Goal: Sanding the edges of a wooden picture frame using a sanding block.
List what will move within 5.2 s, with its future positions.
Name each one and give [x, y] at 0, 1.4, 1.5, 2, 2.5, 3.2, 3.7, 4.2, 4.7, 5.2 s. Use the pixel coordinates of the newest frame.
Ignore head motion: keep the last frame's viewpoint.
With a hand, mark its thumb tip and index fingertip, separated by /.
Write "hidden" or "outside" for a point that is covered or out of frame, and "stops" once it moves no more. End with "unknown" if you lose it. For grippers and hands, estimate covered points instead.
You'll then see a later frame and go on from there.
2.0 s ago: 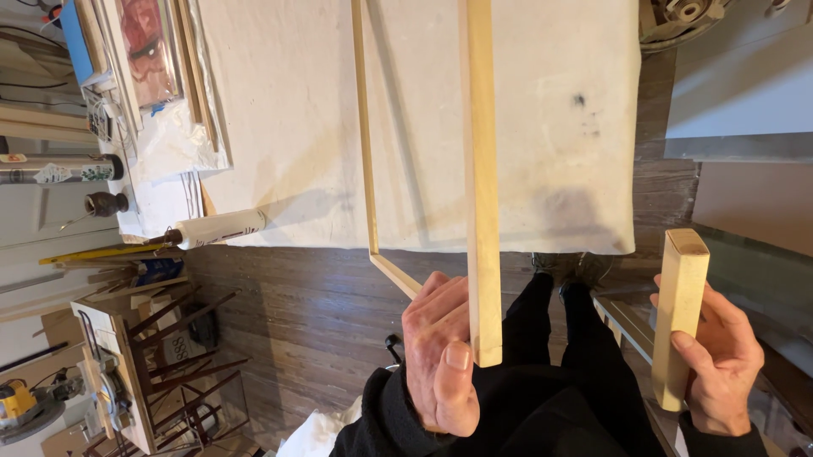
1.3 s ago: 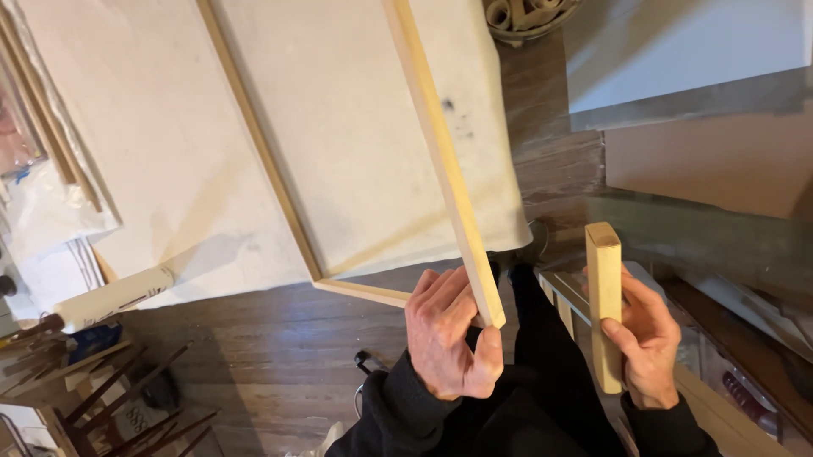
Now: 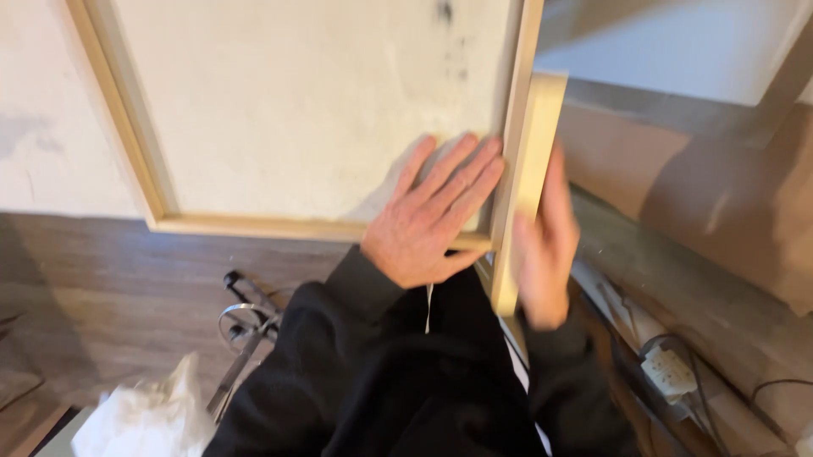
wooden picture frame: [318, 89] outside outside outside [309, 11] outside outside [308, 12] outside outside
yellow sanding block: [528, 193] [557, 99] outside [547, 44] outside outside outside outside [669, 50] [599, 207]
left hand: [490, 255]/[498, 158] [470, 224]/[498, 165] [471, 223]/[500, 167] [478, 226]/[507, 167] [471, 242]/[502, 192] [477, 230]/[508, 184] [480, 229]/[510, 184] [477, 238]/[502, 190] outside outside
right hand: [521, 203]/[557, 145] [557, 75]/[593, 15] outside [529, 73]/outside outside outside outside outside [675, 35]/outside [600, 198]/[635, 163]

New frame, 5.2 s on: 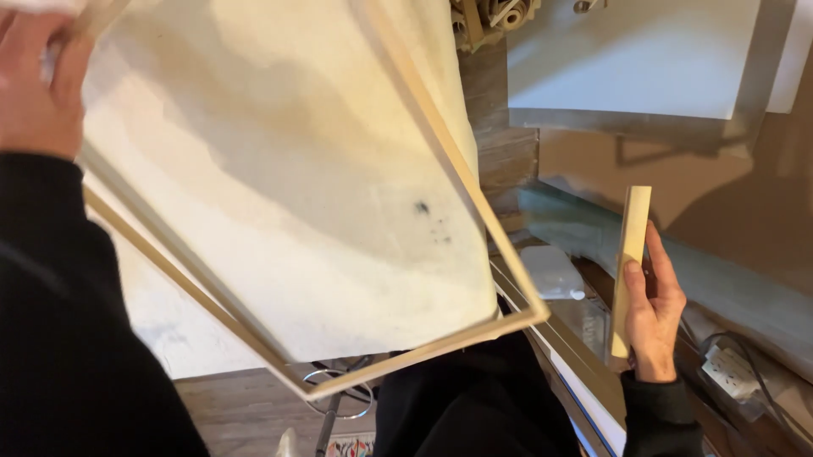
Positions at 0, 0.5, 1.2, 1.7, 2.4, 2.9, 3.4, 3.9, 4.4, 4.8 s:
wooden picture frame: [299, 171] [274, 170] [326, 175] [351, 117] [292, 96] [353, 70] [380, 63] [373, 80] [338, 97] [266, 146]
yellow sanding block: [630, 270] [618, 293] [559, 177] [540, 97] outside outside [530, 6] [531, 33] [537, 41] [510, 26]
left hand: [71, 68]/[71, 49] [115, 273]/[109, 269] [454, 72]/outside [508, 43]/outside [497, 12]/outside [516, 20]/outside [510, 30]/outside [510, 37]/outside [515, 35]/outside [494, 37]/outside
right hand: [629, 264]/[651, 228] [616, 287]/[635, 250] [563, 185]/[578, 131] [545, 113]/[556, 55] outside [529, 18]/outside [530, 34]/outside [530, 45]/outside [541, 58]/outside [513, 39]/outside

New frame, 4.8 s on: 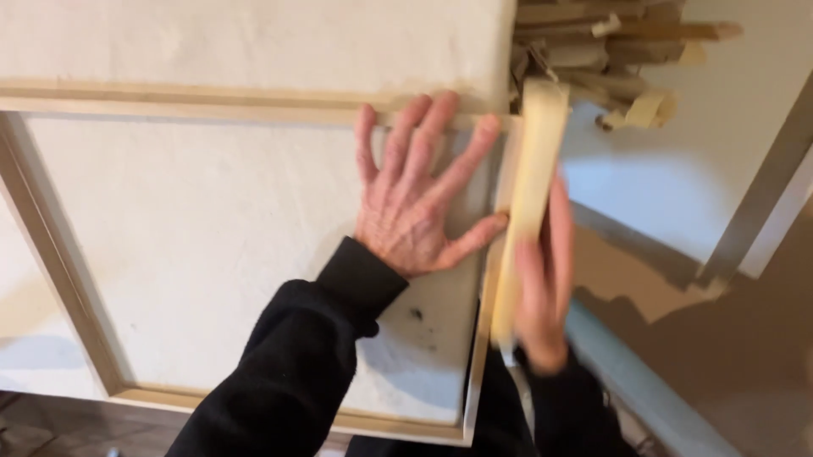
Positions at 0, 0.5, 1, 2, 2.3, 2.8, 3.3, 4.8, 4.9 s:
wooden picture frame: [260, 260] [251, 253] [266, 254] [334, 305] [354, 323] [316, 335] [317, 334] [378, 339] [388, 346]
yellow sanding block: [528, 213] [519, 252] [516, 268] [521, 410] [488, 404] [503, 406] [493, 440] [510, 392] [500, 339]
left hand: [511, 216]/[488, 113] [507, 211]/[490, 116] [506, 209]/[487, 114] [472, 280]/[470, 212] [455, 454]/[465, 400] [461, 438]/[478, 395] [463, 435]/[477, 393] [462, 430]/[484, 391] [462, 433]/[484, 395]
right hand: [527, 228]/[556, 169] [523, 243]/[553, 190] [515, 258]/[542, 208] [526, 430]/[546, 377] [486, 430]/[507, 374] [498, 415]/[529, 376] [492, 447]/[521, 405] [505, 406]/[531, 364] [504, 331]/[505, 289]

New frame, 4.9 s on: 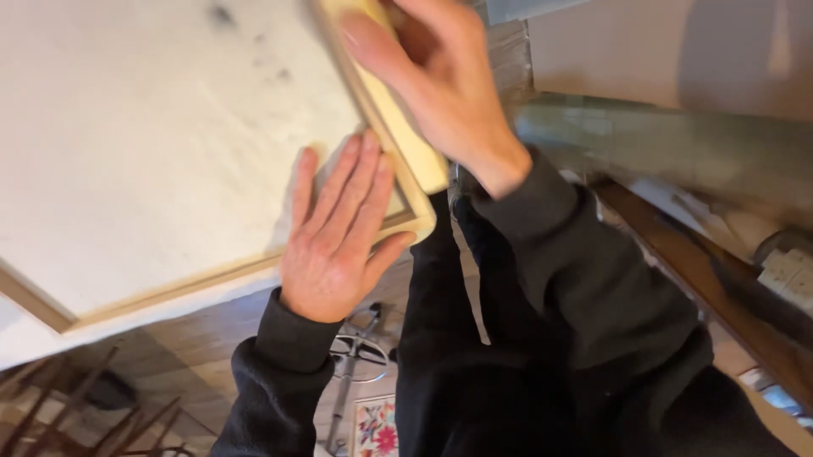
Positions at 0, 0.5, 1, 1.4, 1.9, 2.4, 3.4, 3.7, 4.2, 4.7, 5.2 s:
wooden picture frame: [178, 133] [186, 111] [203, 114] [194, 110] [190, 117] [150, 154] [172, 202] [180, 201] [160, 197] [176, 190] [149, 160]
yellow sanding block: [381, 83] [372, 59] [390, 96] [387, 89] [390, 113] [407, 182] [430, 178] [425, 143] [431, 225] [421, 128] [425, 175]
left hand: [407, 237]/[381, 158] [404, 232]/[378, 154] [407, 232]/[380, 155] [404, 235]/[377, 151] [402, 229]/[373, 154] [402, 235]/[352, 148] [425, 230]/[369, 137] [428, 226]/[368, 136] [419, 226]/[365, 134] [417, 223]/[367, 137] [414, 224]/[364, 127]
right hand: [359, 51]/[345, 2] [373, 91]/outside [375, 110]/[370, 24] [379, 103]/[381, 20] [395, 146]/[393, 70] [411, 214]/[410, 142] [428, 205]/[446, 135] [420, 175]/[452, 93] [423, 242]/[435, 164] [419, 161]/[442, 80] [426, 201]/[440, 121]

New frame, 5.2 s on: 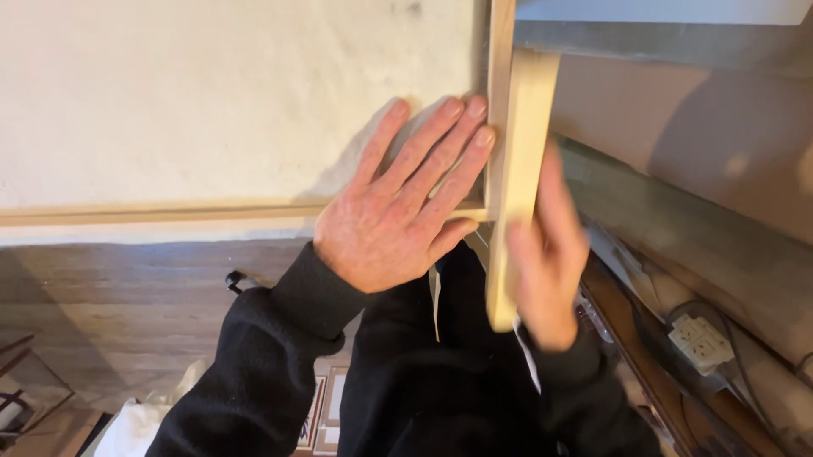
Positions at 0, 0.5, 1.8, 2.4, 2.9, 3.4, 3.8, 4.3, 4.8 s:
wooden picture frame: [241, 83] [292, 66] [321, 28] [308, 41] [300, 46] [299, 29] [300, 27] [285, 8] outside
yellow sanding block: [521, 190] [518, 210] [513, 207] [496, 114] [498, 78] [486, 173] [494, 159] [495, 217] [533, 281]
left hand: [480, 233]/[484, 126] [479, 229]/[481, 130] [463, 227]/[467, 132] [456, 225]/[460, 132] [456, 229]/[455, 131] [452, 226]/[455, 131] [453, 224]/[453, 132] [451, 221]/[452, 122] [447, 222]/[450, 126]
right hand: [517, 216]/[552, 145] [521, 226]/[556, 162] [516, 249]/[530, 191] [496, 177]/[522, 111] [496, 150]/[523, 79] [494, 233]/[508, 178] [496, 223]/[521, 171] [494, 256]/[512, 200] [529, 309]/[533, 277]

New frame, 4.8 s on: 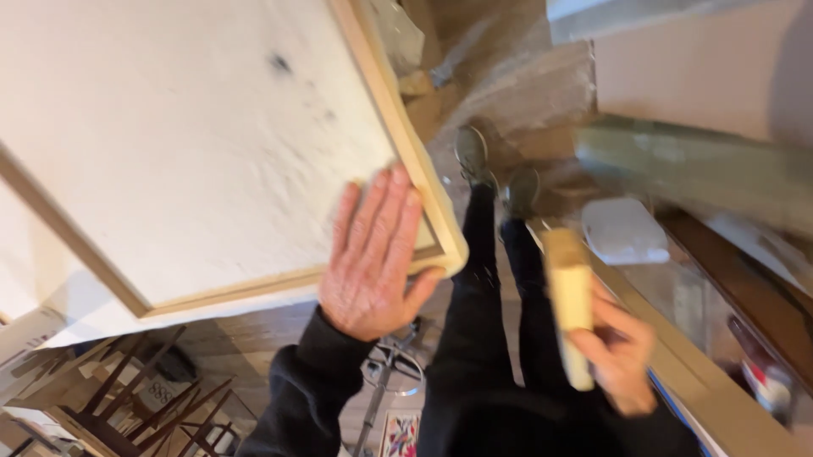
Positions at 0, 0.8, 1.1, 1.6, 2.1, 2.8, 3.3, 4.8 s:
wooden picture frame: [210, 140] [243, 124] [249, 130] [218, 185] [217, 230] [236, 223] [251, 220] [183, 218]
yellow sanding block: [572, 305] [579, 290] [529, 265] [462, 241] [471, 242] [469, 154] [486, 175] [428, 227]
left hand: [438, 268]/[409, 192] [445, 279]/[469, 260] [454, 263]/[421, 173] [454, 256]/[404, 169] [455, 252]/[401, 157] [459, 251]/[409, 149] [461, 247]/[415, 151] [431, 242]/[387, 165]
right hand: [571, 335]/[571, 301] [583, 311]/[590, 263] [546, 299]/[547, 214] [468, 289]/[474, 205] [459, 278]/[492, 191] [461, 184]/[500, 103] [476, 214]/[514, 140] [430, 263]/[421, 206]

